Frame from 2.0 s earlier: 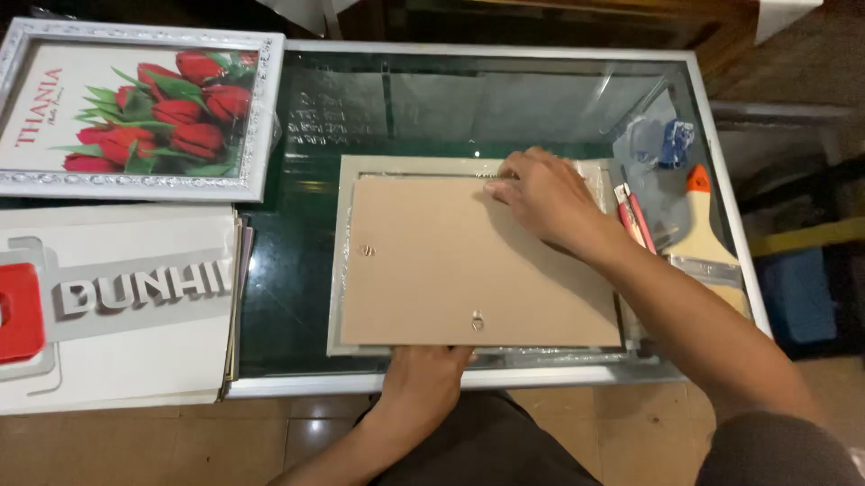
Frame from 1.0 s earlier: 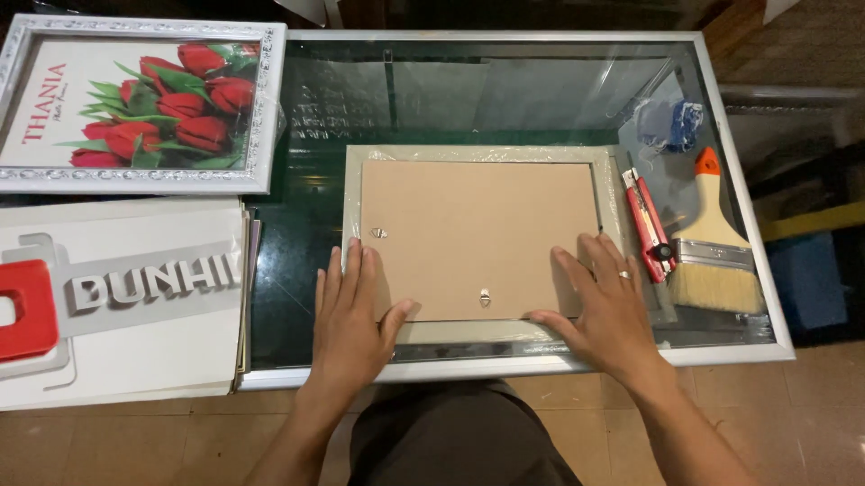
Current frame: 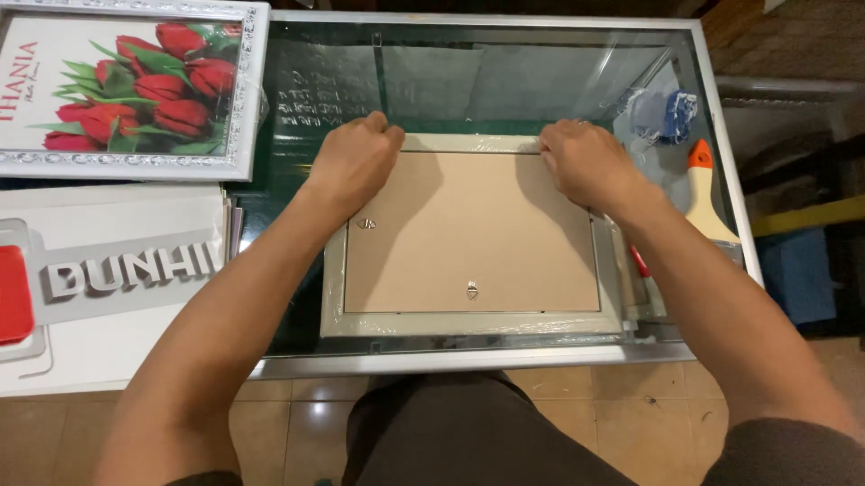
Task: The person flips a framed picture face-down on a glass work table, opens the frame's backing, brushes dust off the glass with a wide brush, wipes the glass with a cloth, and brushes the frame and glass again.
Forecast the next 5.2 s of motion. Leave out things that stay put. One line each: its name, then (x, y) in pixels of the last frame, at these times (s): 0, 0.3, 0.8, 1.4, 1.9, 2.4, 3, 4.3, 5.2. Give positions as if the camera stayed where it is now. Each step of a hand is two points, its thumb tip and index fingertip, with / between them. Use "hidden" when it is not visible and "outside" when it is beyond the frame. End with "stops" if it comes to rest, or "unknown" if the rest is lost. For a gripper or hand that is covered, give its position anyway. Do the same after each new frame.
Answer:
white ornate picture frame: (472, 234) (472, 234) (472, 234) (472, 234) (472, 234) (473, 234) (493, 334) (122, 139) (49, 74)
brown backing board: (472, 232) (472, 232) (472, 232) (472, 232) (472, 232) (473, 234) hidden (122, 136) (49, 71)
left hand: (388, 146)/(384, 149) (400, 148)/(397, 151) (338, 221)/(330, 224) (352, 270)/(353, 256) (394, 316)/(383, 331) (361, 248)/(324, 236) (267, 336)/(250, 335) (155, 267)/(166, 300) (73, 152)/(93, 173)
right hand: (547, 155)/(554, 155) (555, 151)/(555, 154) (600, 219)/(599, 225) (582, 251)/(594, 254) (558, 323)/(563, 325) (581, 252)/(617, 231) (678, 312)/(679, 294) (534, 382)/(503, 314) (578, 386)/(563, 396)

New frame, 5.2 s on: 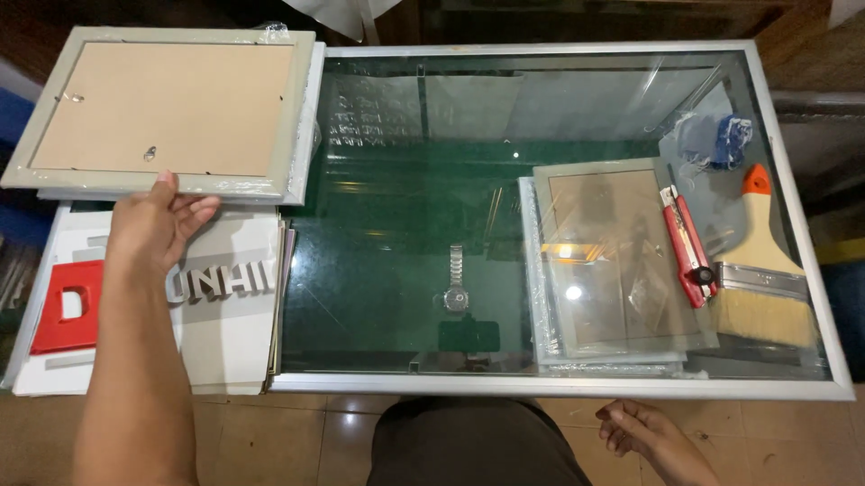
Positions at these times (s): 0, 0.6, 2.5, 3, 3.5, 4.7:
white ornate picture frame: (165, 111) (191, 138) stops
brown backing board: (165, 108) (189, 133) stops
plastic-wrapped picture frame: (622, 257) (622, 257) (594, 430) (677, 446) outside (507, 241)
brown backing board: (622, 257) (622, 257) (594, 430) (679, 449) outside (507, 240)
left hand: (172, 172)/(184, 190) (489, 165)/(450, 118) (487, 161)/(455, 118) (492, 161)/(459, 117) (481, 161)/(454, 125) (383, 261)/(369, 234)
right hand: (616, 411)/(600, 420) (641, 347)/(641, 350) outside unknown

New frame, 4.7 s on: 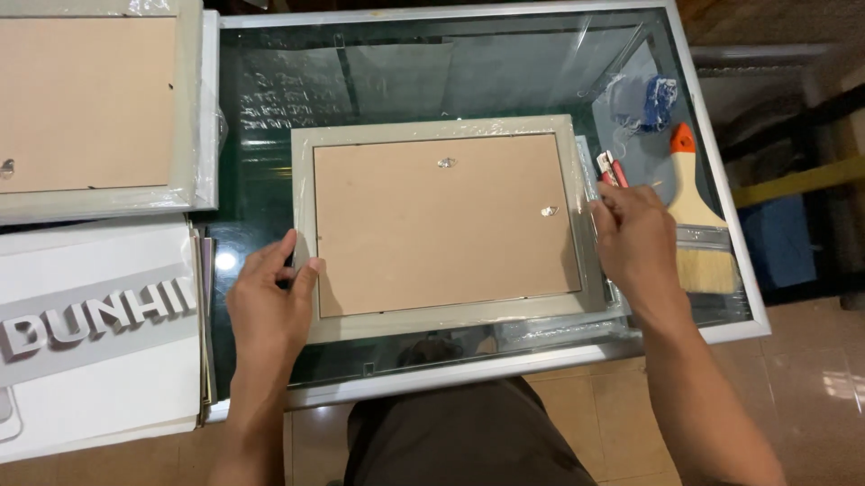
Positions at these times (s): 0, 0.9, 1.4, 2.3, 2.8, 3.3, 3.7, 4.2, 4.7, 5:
red utility knife: (612, 173) (468, 175) (330, 152) (327, 147) (326, 143) (457, 132) (595, 128) (561, 129) (566, 157) (598, 267)
left hand: (312, 264)/(292, 234) (375, 338)/(296, 263) (376, 336)/(295, 260) (369, 331)/(296, 260) stops
right hand: (592, 206)/(602, 189) (487, 201)/(475, 159) (345, 155)/(332, 154) (338, 156)/(330, 151) (313, 158)/(325, 146) (484, 123)/(446, 134) (651, 130)/(589, 131) (572, 128)/(592, 147) (596, 168)/(588, 178) (625, 282)/(620, 299)

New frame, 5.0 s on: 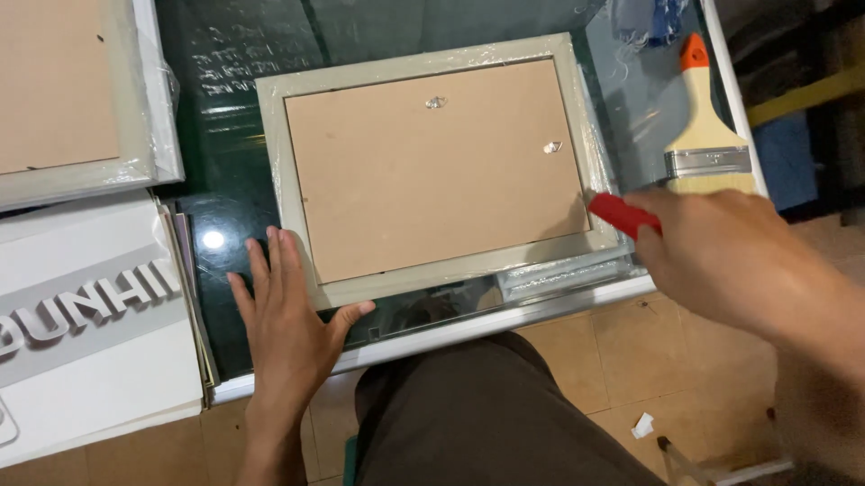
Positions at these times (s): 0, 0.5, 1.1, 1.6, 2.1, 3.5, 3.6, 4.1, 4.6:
red utility knife: (622, 215) (323, 206) (174, 138) (197, 269) (259, 305) (646, 164) (622, 188) stops
left hand: (372, 305)/(283, 233) (375, 305)/(287, 236) (371, 302)/(281, 233) (369, 301)/(279, 233) (369, 300)/(276, 231) (323, 214)/(302, 188) (319, 156)/(312, 144) (338, 84)/(330, 81) (301, 135)/(300, 132)
right hand: (656, 230)/(648, 248) (440, 169)/(413, 134) (325, 84)/(323, 110) (311, 223)/(327, 232) (347, 263)/(339, 284) (637, 187)/(632, 153) (597, 141)/(593, 117) (525, 59)/(520, 57) (589, 95)/(583, 101)

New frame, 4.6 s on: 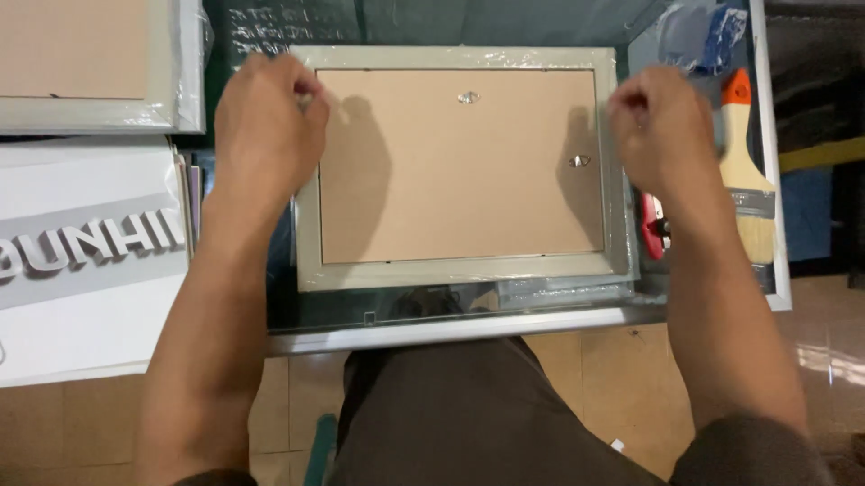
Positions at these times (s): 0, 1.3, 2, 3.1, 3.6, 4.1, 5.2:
brown backing board: (459, 165) (459, 165) (460, 164) hidden outside outside outside
left hand: (320, 107)/(318, 104) (371, 252)/(368, 245) (319, 183)/(308, 187) unknown
right hand: (617, 112)/(610, 117) (550, 226)/(553, 221) (585, 156)/(582, 161) outside outside (574, 10)/outside (634, 147)/(627, 131)

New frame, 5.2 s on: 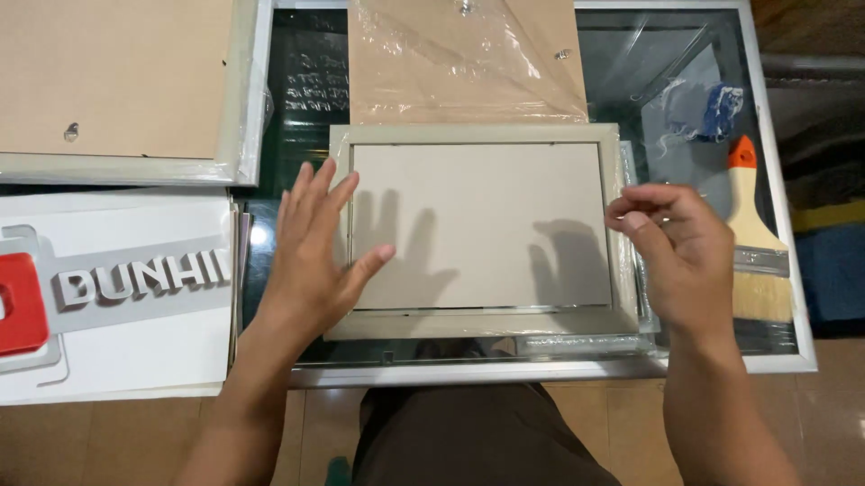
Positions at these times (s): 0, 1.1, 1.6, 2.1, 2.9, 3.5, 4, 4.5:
wide brush with orange tip: (750, 236) (750, 236) (750, 236) (750, 236) (750, 236) (750, 236) (743, 222) (684, 179)
white paper insert: (477, 225) (464, 223) (549, 368) (604, 459) hidden hidden hidden hidden
left hand: (386, 249)/(348, 175) (397, 279)/(350, 202) (383, 257)/(339, 202) (385, 252)/(341, 196) (350, 237)/(328, 192) (344, 236)/(309, 193) (349, 144)/(325, 114) (345, 133)/(332, 111)
right hand: (638, 209)/(630, 194) (566, 221)/(557, 186) unknown

